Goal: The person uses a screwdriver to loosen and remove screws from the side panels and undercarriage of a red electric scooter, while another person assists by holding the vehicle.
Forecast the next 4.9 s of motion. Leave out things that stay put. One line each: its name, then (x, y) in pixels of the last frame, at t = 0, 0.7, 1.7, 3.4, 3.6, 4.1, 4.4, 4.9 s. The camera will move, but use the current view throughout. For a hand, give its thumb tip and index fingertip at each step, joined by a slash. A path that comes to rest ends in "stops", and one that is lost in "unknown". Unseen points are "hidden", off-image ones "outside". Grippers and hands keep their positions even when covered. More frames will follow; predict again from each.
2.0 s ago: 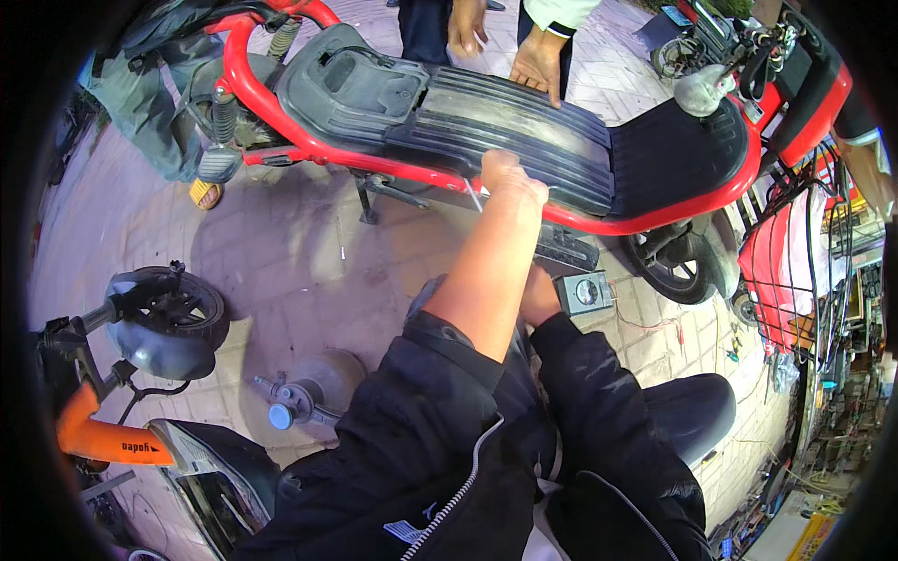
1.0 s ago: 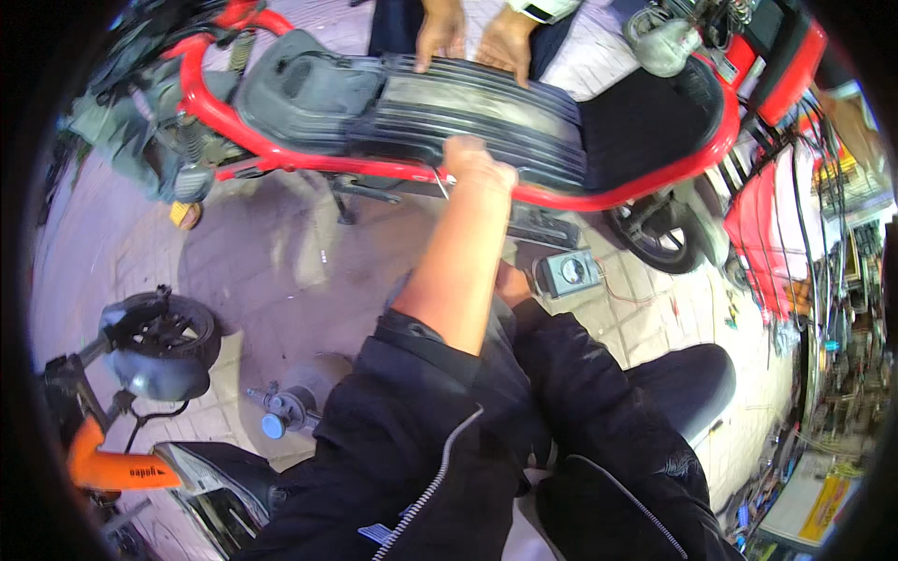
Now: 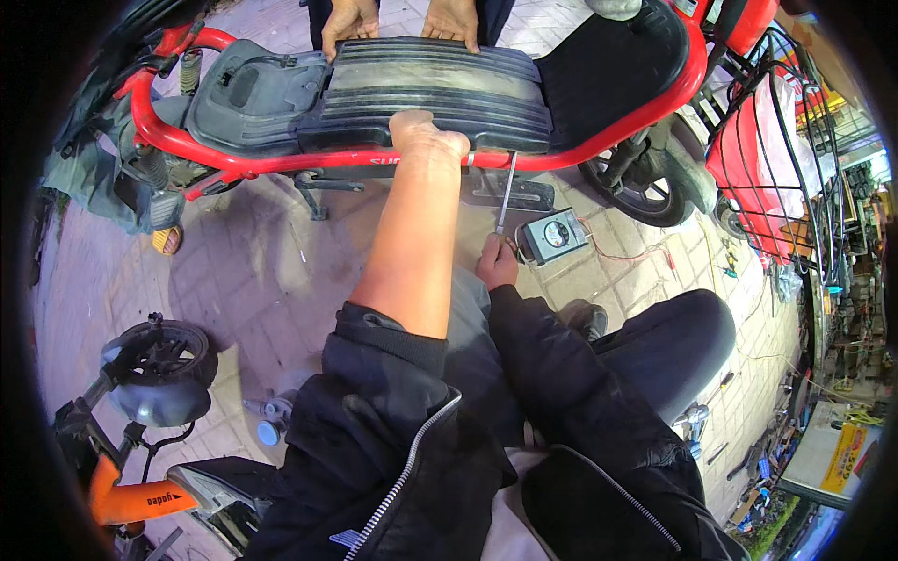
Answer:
long screwdriver with dark handle: (501, 224) (510, 214) (531, 202) (417, 190) (420, 187) (414, 190) (438, 203) (490, 234)
left hand: (420, 116)/(434, 109) (413, 116)/(430, 107) (419, 111)/(429, 101) (426, 106)/(436, 92) (428, 107)/(438, 92) (432, 111)/(444, 100) (409, 100)/(429, 84) (409, 115)/(424, 134)
right hand: (489, 237)/(489, 246) (503, 218)/(486, 236) (516, 206)/(510, 229) (428, 230)/(439, 223) (426, 225)/(437, 218) (419, 227)/(430, 221) (454, 260)/(459, 261) (492, 246)/(473, 280)

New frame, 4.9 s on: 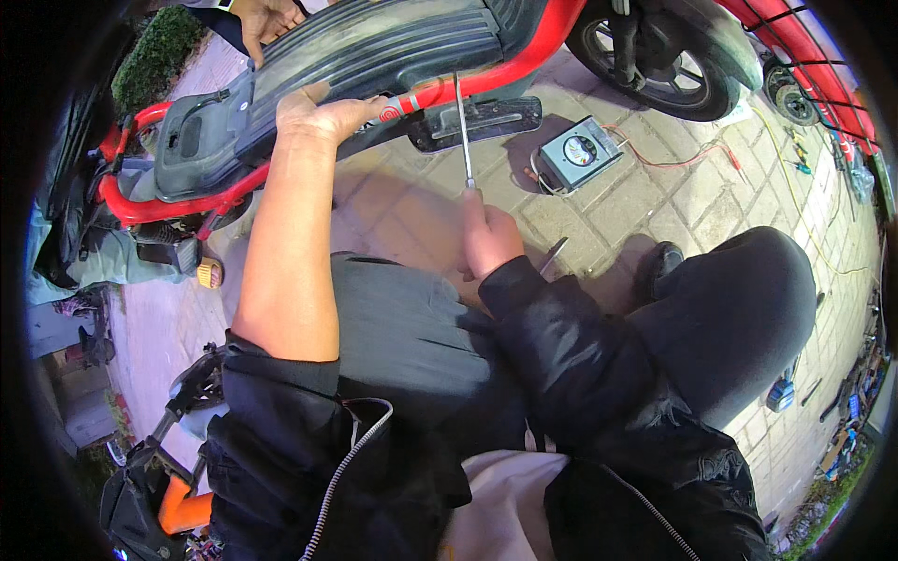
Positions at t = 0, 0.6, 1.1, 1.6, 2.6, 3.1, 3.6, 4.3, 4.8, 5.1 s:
long screwdriver with dark handle: (469, 174) (485, 148) (483, 133) (485, 135) (492, 128) (491, 131) (498, 138) stops
left hand: (335, 84)/(370, 93) (331, 85)/(358, 96) (335, 87)/(361, 99) (337, 91)/(359, 101) (413, 143)/(431, 137) (472, 162)/(475, 165) (468, 167)/(472, 172) (451, 158)/(456, 167) (435, 155)/(439, 163) (427, 152)/(429, 160)
right hand: (473, 187)/(467, 233) (481, 169)/(479, 196) (460, 157)/(470, 173) (460, 167)/(476, 171) (461, 171)/(474, 169) (458, 173)/(471, 160) (465, 177)/(477, 162) (464, 183)/(475, 165) (470, 191)/(483, 174) (466, 189)/(481, 176)

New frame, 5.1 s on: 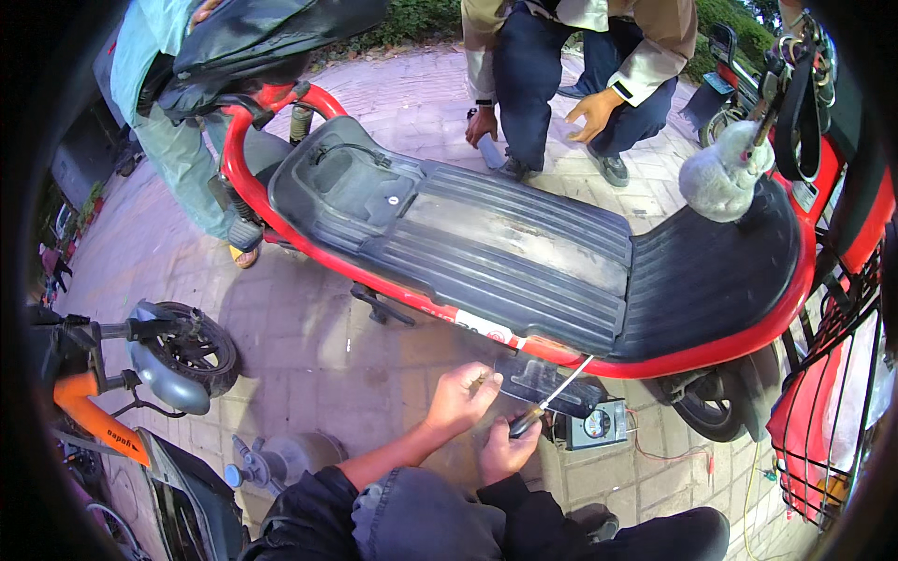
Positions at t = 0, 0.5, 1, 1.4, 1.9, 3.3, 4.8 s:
long screwdriver with dark handle: (547, 400) (547, 401) (525, 422) (550, 388) (546, 394) hidden (563, 397)
red electric scooter: (498, 273) (498, 273) (498, 273) (498, 273) (498, 273) (496, 280) (497, 248)
left hand: (497, 379)/(493, 382) (501, 378)/(494, 377) (599, 378)/(592, 371) (766, 422)/(778, 407) (756, 453)/(814, 378) (749, 333)/(787, 293) (670, 449)/(697, 405)
right hand: (500, 418)/(517, 414) (499, 417)/(516, 413) (501, 412)/(519, 404) (494, 414)/(512, 394) (494, 411)/(511, 391) (491, 415)/(505, 390) (472, 441)/(492, 427)

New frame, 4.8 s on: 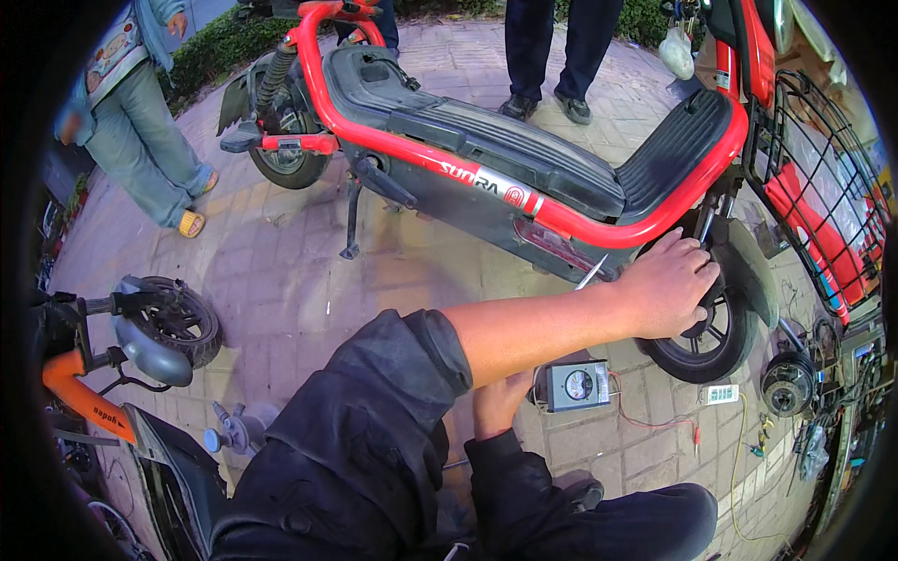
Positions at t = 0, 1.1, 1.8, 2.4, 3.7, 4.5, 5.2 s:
long screwdriver with dark handle: (581, 285) (556, 343) (549, 329) (526, 328) (506, 322) (545, 335) (664, 203)
red electric scooter: (491, 175) (495, 144) (490, 105) (499, 102) (519, 92) stops
left hand: (699, 315)/(713, 266) (669, 380)/(689, 339) (668, 362)/(685, 317) (668, 360)/(684, 317) (654, 344)/(666, 299) (664, 363)/(688, 299) (530, 310)/(526, 289)
right hand: (494, 343)/(511, 332) (482, 386)/(499, 370) (483, 372)/(493, 361) (475, 370)/(484, 356) (489, 356)/(501, 342) (538, 350)/(550, 336) (682, 229)/(687, 207)

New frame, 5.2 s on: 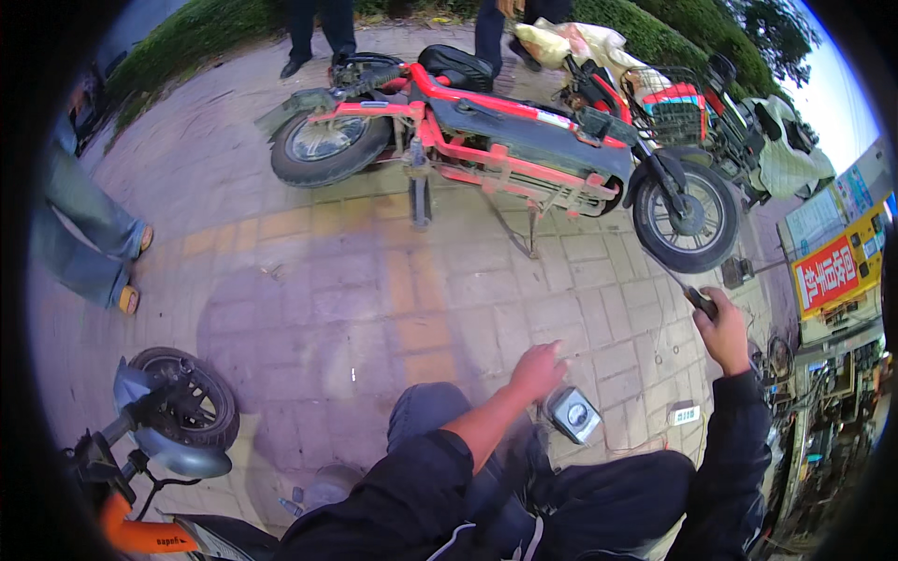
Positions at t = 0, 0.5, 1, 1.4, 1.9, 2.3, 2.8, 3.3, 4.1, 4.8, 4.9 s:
long screwdriver with dark handle: (686, 288) (638, 225) (623, 220) (638, 212) (632, 257) (626, 221) (601, 226) (523, 210) (526, 195) stops
left hand: (566, 363)/(557, 342) (430, 317)/(417, 308) (429, 177)/(415, 160) (407, 141)/(390, 128) (414, 134)/(396, 129) (424, 140)/(406, 140) (425, 145)/(411, 144) (427, 143)/(415, 144) (431, 146)/(422, 155) stops
right hand: (699, 311)/(703, 291) (645, 244)/(648, 236) (631, 239)/(627, 236) (650, 229)/(642, 227) (641, 282)/(637, 277) (630, 252)/(636, 242) (607, 261)/(613, 240) (524, 242)/(532, 223) (532, 228)/(535, 210) (540, 227)/(541, 211) (540, 227)/(541, 210)

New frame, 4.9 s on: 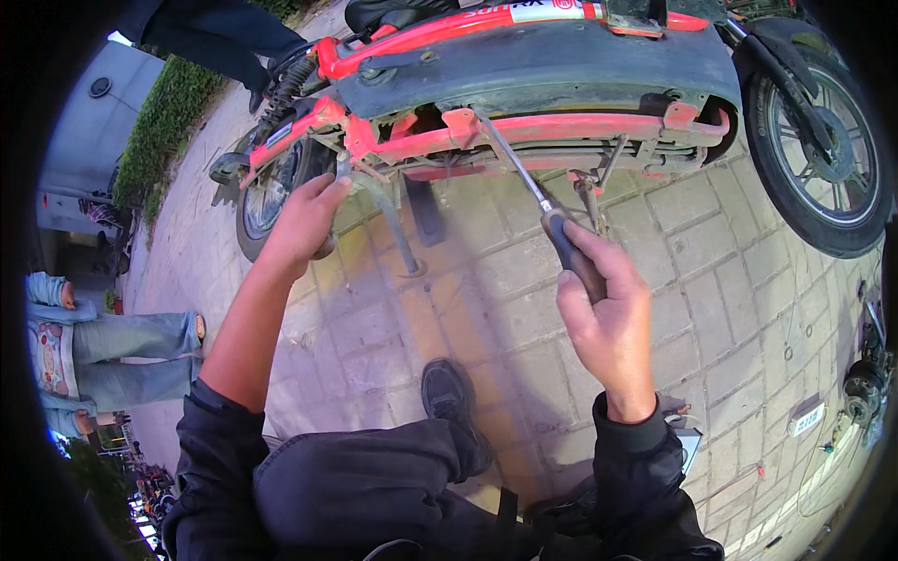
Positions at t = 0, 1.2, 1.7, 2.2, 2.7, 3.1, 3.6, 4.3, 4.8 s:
long screwdriver with dark handle: (543, 202) (584, 179) outside outside outside (481, 3) outside outside outside
red electric scooter: (540, 63) (540, 63) (540, 63) (540, 63) (540, 63) (540, 63) (537, 69) (545, 99) (551, 100)
left hand: (346, 183)/(348, 185) (352, 198)/(352, 203) (358, 210)/(347, 199) (374, 227)/(361, 211) (367, 235)/(353, 220) (370, 235)/(354, 219) (367, 65)/(352, 63) (419, 57)/(400, 61) (420, 58)/(403, 62)
right hand: (576, 278)/(575, 235) (640, 269)/(643, 212) outside outside outside outside/(503, 3) unknown

